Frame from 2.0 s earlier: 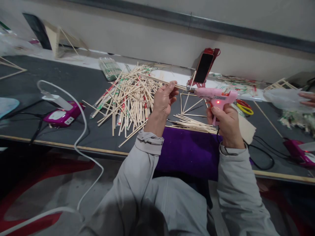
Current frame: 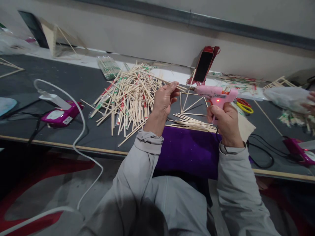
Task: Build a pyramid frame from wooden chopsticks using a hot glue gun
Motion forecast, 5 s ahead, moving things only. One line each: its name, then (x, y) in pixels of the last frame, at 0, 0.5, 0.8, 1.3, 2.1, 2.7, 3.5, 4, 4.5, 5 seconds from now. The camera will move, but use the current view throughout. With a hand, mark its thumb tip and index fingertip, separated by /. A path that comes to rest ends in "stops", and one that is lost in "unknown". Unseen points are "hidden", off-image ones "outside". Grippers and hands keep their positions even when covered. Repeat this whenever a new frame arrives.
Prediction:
pink hot glue gun: (217, 95) (216, 96) (215, 96) (215, 96) (218, 95) (235, 89) (284, 112) (266, 114) (268, 116) (268, 119)
left hand: (180, 78)/(178, 85) (178, 77)/(176, 83) (179, 78)/(177, 85) (180, 77)/(177, 86) (178, 78)/(177, 85) (171, 79)/(174, 81) (178, 80)/(178, 84) (179, 83)/(181, 85) stops
right hand: (210, 107)/(212, 117) (209, 107)/(213, 118) (208, 107)/(211, 119) (208, 107)/(211, 120) (209, 106)/(211, 114) (236, 98)/(222, 96) (268, 119)/(271, 121) (250, 121)/(256, 121) (253, 123)/(258, 123) (252, 124)/(255, 123)

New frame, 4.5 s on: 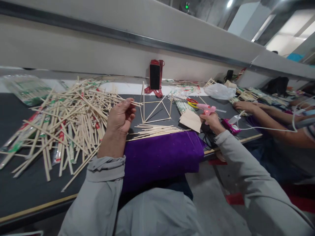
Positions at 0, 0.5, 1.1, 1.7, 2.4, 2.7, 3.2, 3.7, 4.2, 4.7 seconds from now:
pink hot glue gun: (207, 109) (208, 112) (213, 103) (209, 106) (202, 99) (200, 100) (194, 104) (196, 103) (189, 105) (192, 106)
pair of wooden chopsticks: (116, 98) (116, 98) (117, 98) (119, 99) (120, 99) (122, 100) (124, 100) stops
beige cardboard piece: (190, 121) (190, 121) (190, 121) (190, 121) (189, 109) (188, 108) (185, 107) stops
left hand: (131, 99)/(131, 101) (131, 99)/(132, 101) (130, 101)/(131, 101) (130, 101)/(132, 101) (131, 101)/(134, 102) (133, 101)/(135, 102) (134, 103)/(136, 103) stops
right hand: (201, 117)/(204, 116) (201, 118)/(203, 117) (210, 110)/(209, 106) (207, 113)/(206, 111) (201, 107)/(201, 105) (199, 106)/(201, 105) (193, 108)/(195, 110) (196, 106)/(197, 107) (190, 107)/(190, 108) (193, 108)/(193, 110)

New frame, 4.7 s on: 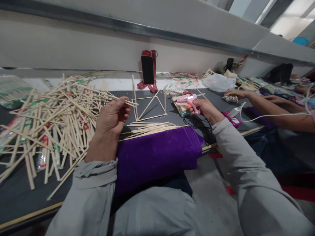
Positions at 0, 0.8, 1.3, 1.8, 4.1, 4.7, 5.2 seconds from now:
pink hot glue gun: (189, 100) (189, 107) stops
pair of wooden chopsticks: (110, 97) (111, 97) (111, 97) (114, 94) (108, 90) (74, 48) (131, 31)
left hand: (124, 101)/(126, 101) (126, 100)/(127, 101) (126, 101)/(127, 101) (134, 104)/(131, 103) (134, 95)/(132, 99) (113, 66)/(112, 71) (143, 63)/(143, 69)
right hand: (190, 102)/(190, 105) (194, 109)/(194, 109) (195, 97)/(192, 95) (192, 98)/(193, 97) (192, 79)/(191, 79) (165, 91)/(165, 90) (144, 53)/(144, 52)

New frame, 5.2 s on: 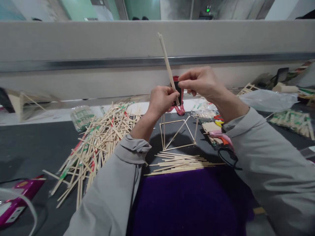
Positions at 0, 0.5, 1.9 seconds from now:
pair of wooden chopsticks: (169, 69) (190, 77) (190, 103)
left hand: (177, 94)/(177, 100) (183, 99)/(183, 106) (172, 118)/(173, 116)
right hand: (180, 86)/(180, 85) (182, 90)/(182, 93) (183, 111)/(185, 111)

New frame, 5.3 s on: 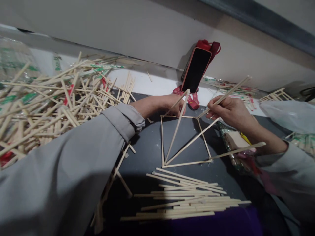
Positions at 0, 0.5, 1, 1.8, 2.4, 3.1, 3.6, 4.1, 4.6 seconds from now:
pair of wooden chopsticks: (223, 97) (221, 97) (223, 98) (221, 99) (217, 98) (212, 101) (215, 99) (217, 100) (220, 101)
left hand: (179, 119)/(181, 117) (179, 119)/(181, 117) (179, 119)/(181, 116) (178, 117)/(180, 115) (178, 106)/(176, 107) (238, 86)/(242, 81) (234, 91)/(237, 88) (232, 91)/(236, 89) (231, 89)/(234, 90)
right hand: (203, 106)/(209, 110) (203, 105)/(207, 108) (204, 106)/(208, 109) (207, 107)/(206, 109) (206, 105)/(204, 108) (206, 105)/(201, 110) (205, 105)/(199, 109) (207, 110)/(202, 113) (202, 118)/(196, 117)

